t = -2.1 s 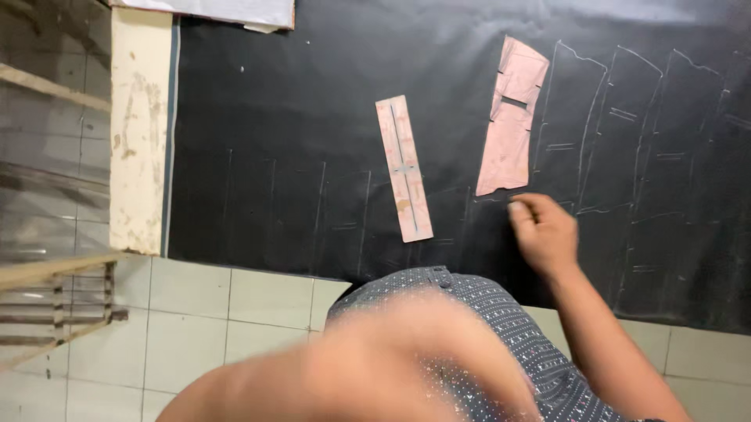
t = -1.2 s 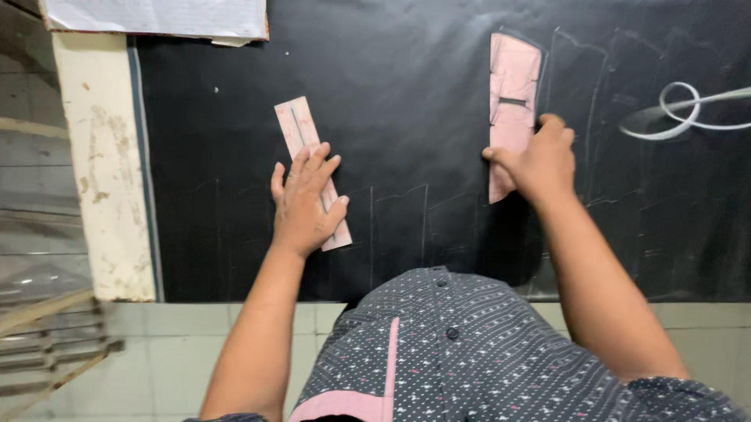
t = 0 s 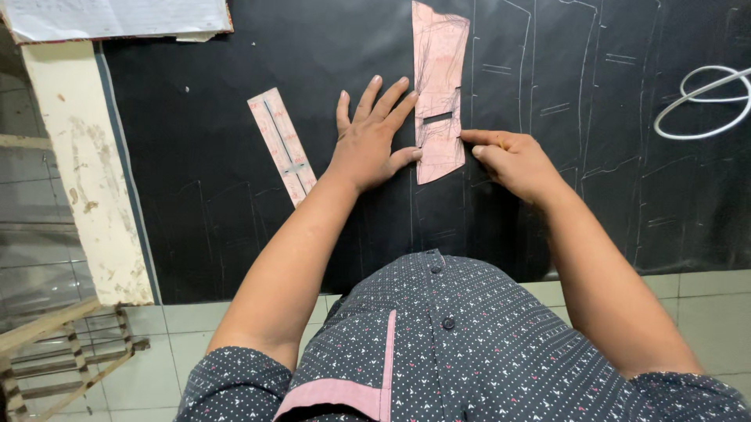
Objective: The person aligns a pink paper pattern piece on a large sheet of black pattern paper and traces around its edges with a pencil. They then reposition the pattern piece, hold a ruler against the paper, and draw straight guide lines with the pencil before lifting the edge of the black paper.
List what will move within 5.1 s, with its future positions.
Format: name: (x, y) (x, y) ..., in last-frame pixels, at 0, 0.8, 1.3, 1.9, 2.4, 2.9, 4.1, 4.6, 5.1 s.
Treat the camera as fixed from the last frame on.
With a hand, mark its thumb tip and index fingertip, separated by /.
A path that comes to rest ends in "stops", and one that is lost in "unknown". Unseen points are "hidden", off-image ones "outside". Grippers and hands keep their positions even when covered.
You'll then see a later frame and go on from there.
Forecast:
left hand: (418, 157)/(413, 94) (416, 161)/(410, 97) (418, 162)/(412, 98) (417, 162)/(412, 98) (419, 162)/(414, 100) (419, 164)/(412, 100) (488, 184)/(491, 150) (482, 185)/(482, 174) (480, 160)/(463, 154)
right hand: (478, 154)/(462, 140) (477, 152)/(461, 139) (479, 152)/(463, 140) (477, 153)/(463, 138) (478, 156)/(464, 142) (477, 158)/(463, 142) (415, 167)/(420, 165) (431, 147)/(433, 144) (423, 97)/(430, 100)

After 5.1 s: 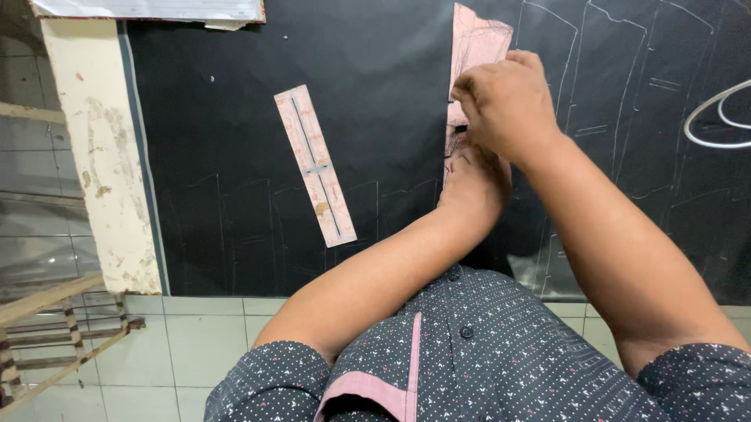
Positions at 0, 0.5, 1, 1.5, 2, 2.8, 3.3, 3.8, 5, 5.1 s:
pink shaped pattern piece: (469, 84) (468, 101) (480, 103) (480, 102) (477, 101) (473, 98) (470, 97) (472, 102) stops
thin gold tracing pencil: hidden (461, 61) outside (505, 21) (548, 23) (524, 118) (519, 156) (513, 191) (496, 136) (493, 136)
left hand: (498, 164)/(481, 156) (504, 156)/(473, 116) (496, 172)/(493, 170) (495, 173)/(492, 166) (485, 169)/(484, 162) (466, 163)/(474, 139) (455, 160)/(464, 144) (452, 175)/(458, 140) (451, 155)/(464, 94) (453, 156)/(465, 94)
right hand: (452, 96)/(458, 99) (455, 70)/(464, 70) outside (511, 10)/(512, 12) (543, 27)/(540, 28) (514, 118)/(514, 116) (513, 156)/(511, 150) (500, 193)/(501, 186) (491, 135)/(487, 134) (485, 135)/(482, 133)

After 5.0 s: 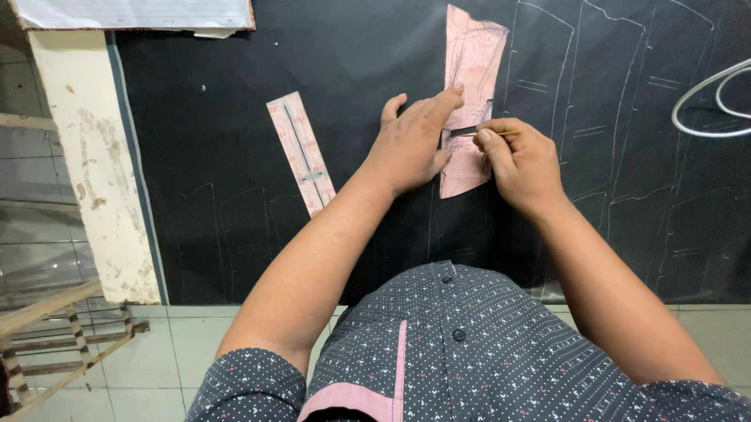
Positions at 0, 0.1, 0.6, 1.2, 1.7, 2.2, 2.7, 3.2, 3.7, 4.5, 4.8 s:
pink shaped pattern piece: (469, 103) (469, 103) (469, 103) (469, 103) (469, 97) (429, 111) (409, 98) stops
thin gold tracing pencil: (490, 134) (488, 133) (485, 132) (480, 130) (514, 118) (486, 73) (466, 139) (468, 144) stops
left hand: (446, 153)/(458, 91) (448, 154)/(459, 92) (444, 152)/(459, 91) (443, 151)/(458, 98) (442, 153)/(441, 92) (370, 137)/(364, 97) (388, 177)/(384, 120) stops
right hand: (485, 133)/(482, 131) (480, 132)/(477, 131) (473, 132)/(472, 130) (480, 134)/(482, 131) (490, 127)/(486, 126) (480, 94)/(477, 66) (446, 150)/(435, 153) (451, 157)/(434, 149) stops

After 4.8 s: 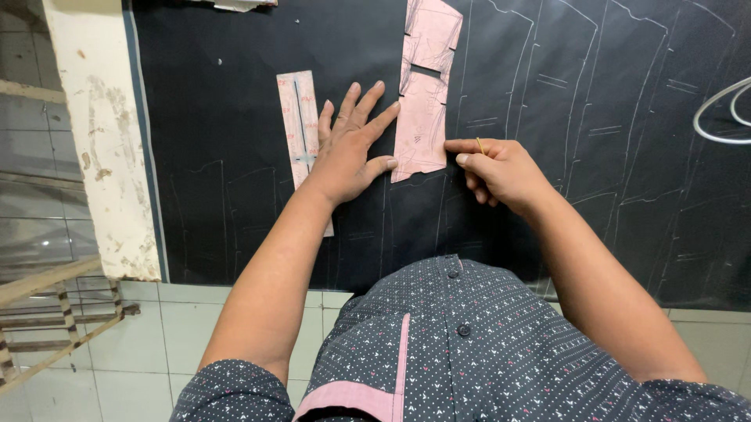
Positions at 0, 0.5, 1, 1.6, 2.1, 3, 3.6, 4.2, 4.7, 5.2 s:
pink shaped pattern piece: (424, 89) (423, 91) (424, 91) (427, 89) (426, 89) (425, 90) (426, 90) (432, 86) (439, 86) (430, 99)
thin gold tracing pencil: (480, 147) (481, 147) (482, 147) (482, 148) (480, 150) (481, 151) (481, 151) hidden hidden (413, 87)
left hand: (395, 168)/(399, 108) (396, 168)/(400, 109) (397, 169)/(400, 108) (398, 165)/(400, 106) (397, 166)/(401, 106) (398, 168)/(401, 108) (400, 168)/(410, 113) (458, 190)/(455, 161) (469, 195)/(470, 176) (455, 166)/(444, 154)
right hand: (463, 159)/(447, 148) (463, 160)/(447, 150) (463, 160)/(448, 149) (463, 159)/(449, 145) (462, 161)/(448, 146) (463, 161)/(448, 148) (462, 161)/(448, 148) (415, 133)/(414, 126) (388, 162)/(394, 159) (409, 81)/(420, 81)

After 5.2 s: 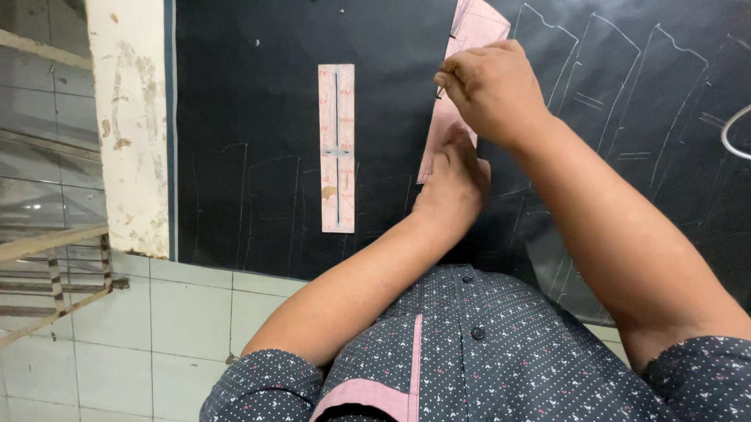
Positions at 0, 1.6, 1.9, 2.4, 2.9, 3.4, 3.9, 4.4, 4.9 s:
pink shaped pattern piece: (452, 103) (465, 90) stops
thin gold tracing pencil: (440, 89) hidden (537, 12) (507, 60) (516, 65) (504, 113) (494, 176) (459, 183) (444, 189)
left hand: (469, 172)/(459, 159) (455, 154)/(469, 105) (457, 153)/(475, 107) (454, 157)/(477, 104) (448, 157)/(465, 124) (450, 143)/(456, 126) (444, 159)/(455, 125) stops

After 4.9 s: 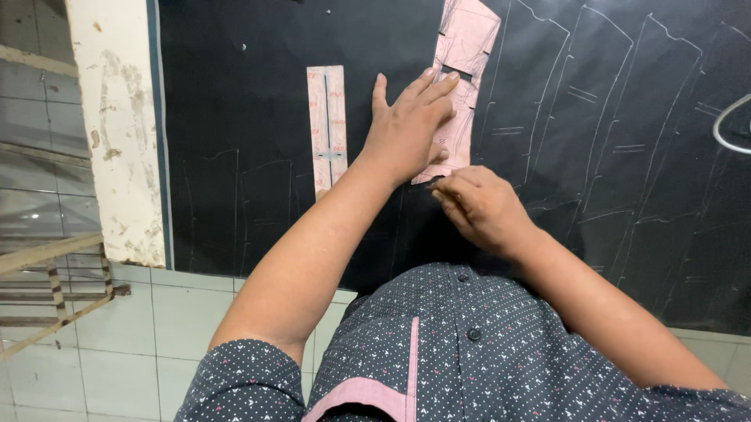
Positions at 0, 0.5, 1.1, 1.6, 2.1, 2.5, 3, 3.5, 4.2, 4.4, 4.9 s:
pink shaped pattern piece: (455, 89) (457, 87) (460, 80) (459, 78) (483, 71) (506, 80) stops
thin gold tracing pencil: (439, 185) (454, 135) (472, 72) (458, 71) (553, 123) (636, 228) (625, 217) (667, 197) (729, 166) (707, 161) (613, 147)
left hand: (441, 155)/(447, 119) (441, 156)/(449, 122) (447, 141)/(453, 119) (445, 140)/(455, 114) (430, 152)/(432, 115) (387, 209)/(389, 179) (368, 195)/(371, 165) (356, 192)/(346, 161) (350, 201)/(336, 169) (353, 197)/(339, 165) (364, 191)/(350, 157)
right hand: (438, 198)/(437, 187) (461, 177)/(460, 169) (469, 72)/(471, 68) (465, 79)/(464, 71) (556, 135)/(553, 129) (627, 229)/(642, 223) (611, 219)/(626, 213) outside (718, 167)/(743, 153) (691, 164)/(712, 148) (600, 157)/(621, 133)

